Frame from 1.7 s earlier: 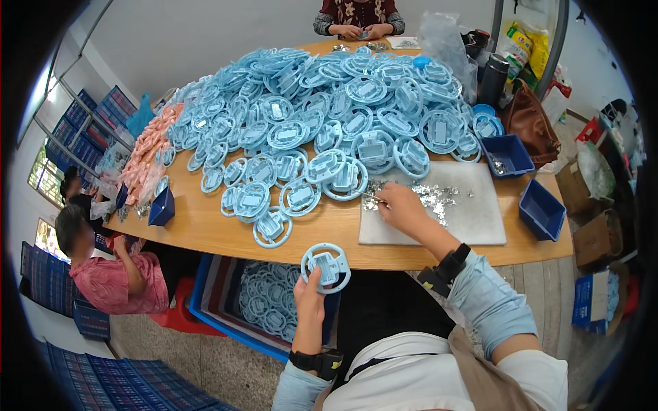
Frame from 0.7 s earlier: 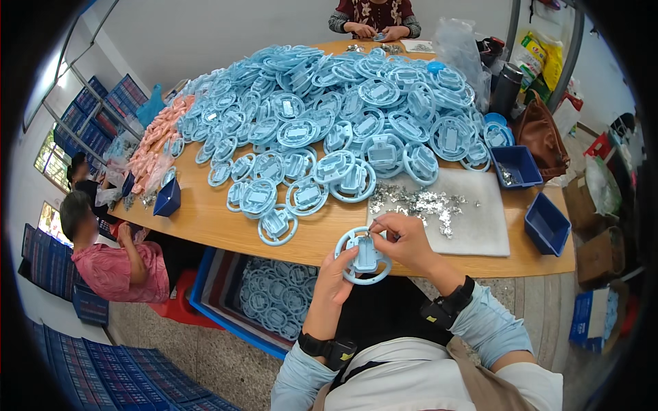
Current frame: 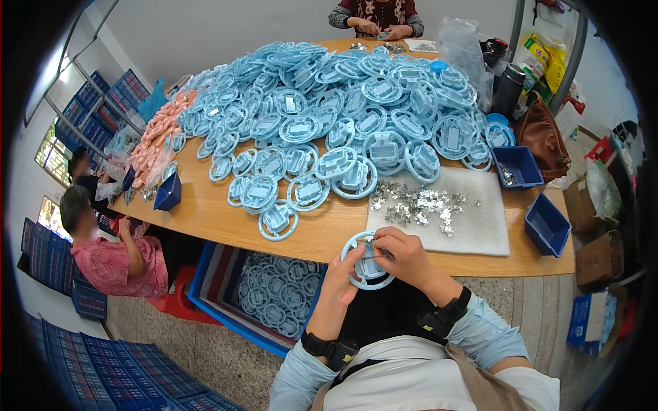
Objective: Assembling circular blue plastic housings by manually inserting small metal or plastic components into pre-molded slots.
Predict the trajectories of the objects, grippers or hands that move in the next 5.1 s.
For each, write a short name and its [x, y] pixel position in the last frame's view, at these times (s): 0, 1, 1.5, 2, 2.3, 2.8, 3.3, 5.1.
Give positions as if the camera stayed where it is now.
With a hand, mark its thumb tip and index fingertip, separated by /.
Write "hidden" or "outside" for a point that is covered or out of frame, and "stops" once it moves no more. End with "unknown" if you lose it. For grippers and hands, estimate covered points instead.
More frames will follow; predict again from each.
light blue round plastic housing: [368, 261] [369, 270] [367, 259] [367, 259] [367, 258] [386, 270] [380, 266] [386, 255]
thin metal tool with dark handle: [380, 251] [386, 256] hidden hidden hidden hidden hidden [400, 238]
left hand: [361, 247]/[365, 240] [367, 255]/[367, 249] [366, 255]/[364, 243] [367, 255]/[365, 244] [361, 255]/[360, 242] [381, 262]/[383, 255] [376, 260]/[375, 255] [378, 247]/[378, 239]
right hand: [377, 253]/[380, 247] [381, 260]/[376, 254] [392, 270]/[380, 247] [388, 273]/[372, 249] [392, 258]/[392, 237] [428, 223]/[428, 219] [426, 230]/[428, 230] [389, 239]/[393, 237]

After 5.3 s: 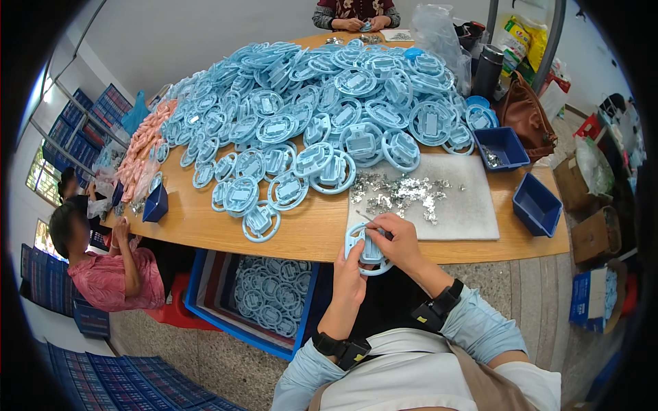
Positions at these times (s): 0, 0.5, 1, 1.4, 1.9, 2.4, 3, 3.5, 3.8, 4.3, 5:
light blue round plastic housing: [370, 249] [369, 249] [367, 249] [368, 246] [367, 245] [369, 246] [374, 258] [378, 262] [379, 264] [378, 261] [390, 252]
thin metal tool with dark handle: [374, 225] [376, 225] hidden hidden hidden hidden [398, 237] [466, 188] [466, 176] [464, 183] [432, 222]
left hand: [360, 241]/[361, 232] [359, 241]/[361, 232] [356, 238]/[360, 232] [353, 235]/[358, 230] [356, 236]/[358, 231] [355, 237]/[359, 232] [359, 243]/[366, 238] [370, 248]/[373, 245] [370, 250]/[373, 247] [368, 247]/[372, 244] [378, 234]/[383, 232]
right hand: [371, 231]/[374, 227] [373, 233]/[374, 228] [376, 247]/[368, 233] [388, 260]/[373, 238] [382, 262]/[369, 240] [382, 260]/[368, 237] [392, 245]/[386, 232] [463, 197]/[461, 191] [465, 183]/[467, 183] [466, 192]/[465, 188] [423, 221]/[424, 218]

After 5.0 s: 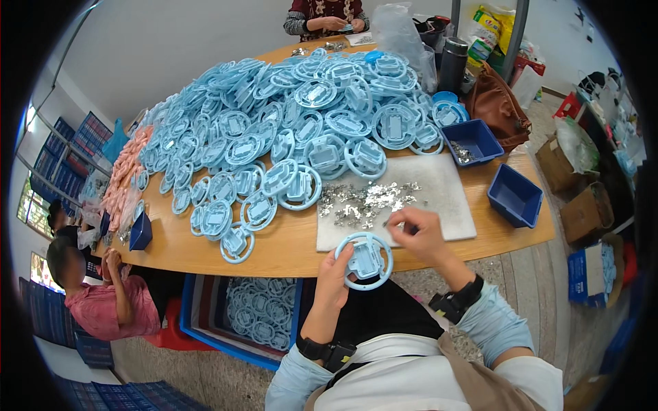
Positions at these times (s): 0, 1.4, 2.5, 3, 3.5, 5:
light blue round plastic housing: [364, 261] [334, 282] hidden hidden hidden hidden
light blue round plastic housing: [236, 244] [236, 244] [269, 288] [278, 288] [300, 263] [323, 270]
thin metal tool with dark handle: [403, 227] [343, 248] hidden [356, 200] [343, 199] [334, 245]
left hand: [349, 245]/[355, 242] [322, 272]/[330, 270] [267, 289]/[266, 281] [269, 287]/[272, 278] [294, 262]/[293, 253] [316, 255]/[321, 251]
right hand: [394, 227]/[394, 224] [337, 275]/[337, 254] [335, 229]/[332, 225] [359, 203]/[360, 202] [354, 207]/[357, 206] [337, 251]/[335, 245]

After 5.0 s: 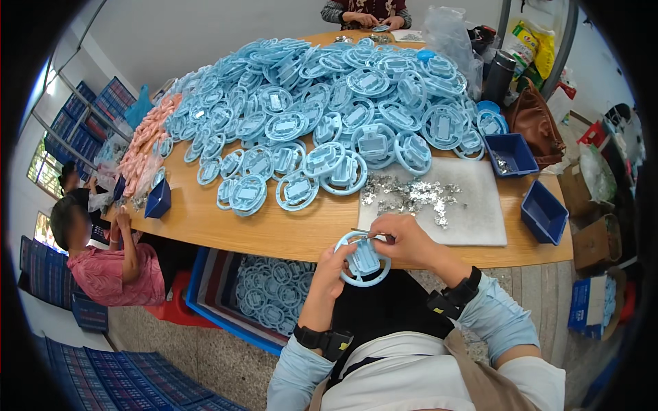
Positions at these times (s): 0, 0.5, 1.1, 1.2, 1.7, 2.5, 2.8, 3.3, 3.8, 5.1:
light blue round plastic housing: [363, 259] [368, 265] [366, 268] [365, 267] [368, 263] [366, 263] [368, 262] [368, 263] [368, 263] [384, 252]
thin metal tool with dark handle: [374, 235] [366, 253] [375, 248] [374, 249] [370, 239] hidden hidden hidden hidden [409, 226]
left hand: [353, 243]/[358, 240] [359, 244]/[364, 244] [360, 246]/[364, 247] [361, 246]/[364, 247] [365, 253]/[366, 246] [362, 255]/[362, 247] [363, 254]/[362, 247] [363, 255]/[362, 248] [357, 254]/[357, 247] [375, 250]/[374, 235]
right hand: [377, 242]/[375, 235] [378, 255]/[372, 249] [375, 256]/[369, 246] [375, 256]/[368, 246] [375, 247]/[368, 238] [388, 276]/[374, 256] [384, 274]/[371, 253] [386, 276]/[372, 255] [383, 273]/[373, 251] [405, 232]/[405, 229]

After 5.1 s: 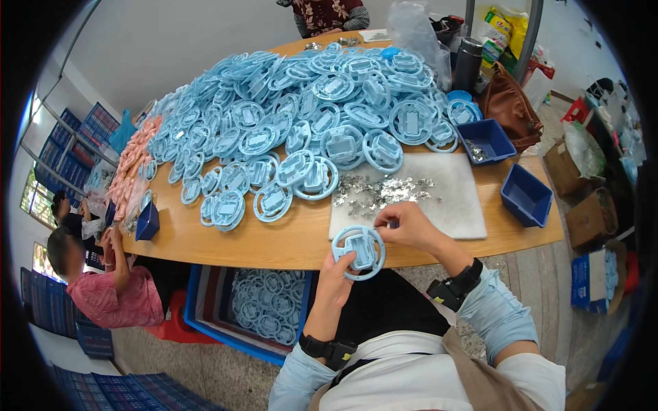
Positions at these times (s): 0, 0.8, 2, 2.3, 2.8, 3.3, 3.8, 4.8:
light blue round plastic housing: [358, 253] [357, 254] [357, 249] [357, 252] [358, 258] [368, 265] [371, 260] [383, 282]
thin metal tool with dark handle: [385, 225] hidden hidden hidden [381, 237] [392, 242] [436, 200] [376, 238]
left hand: [353, 252]/[352, 237] [352, 252]/[352, 239] [351, 247]/[349, 231] [351, 249]/[349, 233] [341, 252]/[348, 238] [357, 251]/[362, 245] [361, 248]/[366, 243] [368, 254]/[379, 251]
right hand: [381, 231]/[381, 228] [360, 250]/[355, 242] [374, 263]/[359, 238] [373, 265]/[358, 241] [379, 244]/[374, 239] [390, 253]/[383, 241] [435, 203]/[437, 201] [378, 256]/[378, 249]

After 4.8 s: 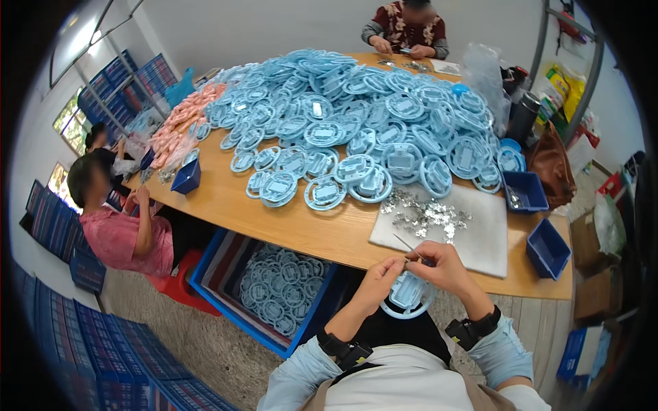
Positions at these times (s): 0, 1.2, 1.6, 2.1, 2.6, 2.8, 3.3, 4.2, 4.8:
light blue round plastic housing: [407, 292] [386, 276] [360, 284] [319, 287] hidden hidden hidden hidden hidden
light blue round plastic housing: [325, 192] [325, 192] [325, 192] [325, 192] [322, 193] [317, 246] [355, 251] [355, 249] [358, 260]
thin metal tool with dark handle: [413, 250] [401, 257] [369, 258] [323, 261] [318, 209] [350, 238] [400, 225] [396, 229] [393, 232]
left hand: [401, 263]/[410, 263] [378, 259]/[373, 250] [349, 271]/[357, 271] [308, 276]/[313, 273] [287, 271]/[286, 265] [309, 259]/[305, 245] [343, 246]/[347, 239] [352, 258]/[351, 244] [353, 256]/[355, 249]
right hand: [411, 266]/[412, 260] [398, 267]/[397, 251] [366, 277]/[367, 256] [325, 273]/[322, 256] [333, 215]/[335, 212] [333, 252]/[338, 257] [400, 229]/[404, 230] [380, 248]/[379, 247] [391, 239]/[391, 236]

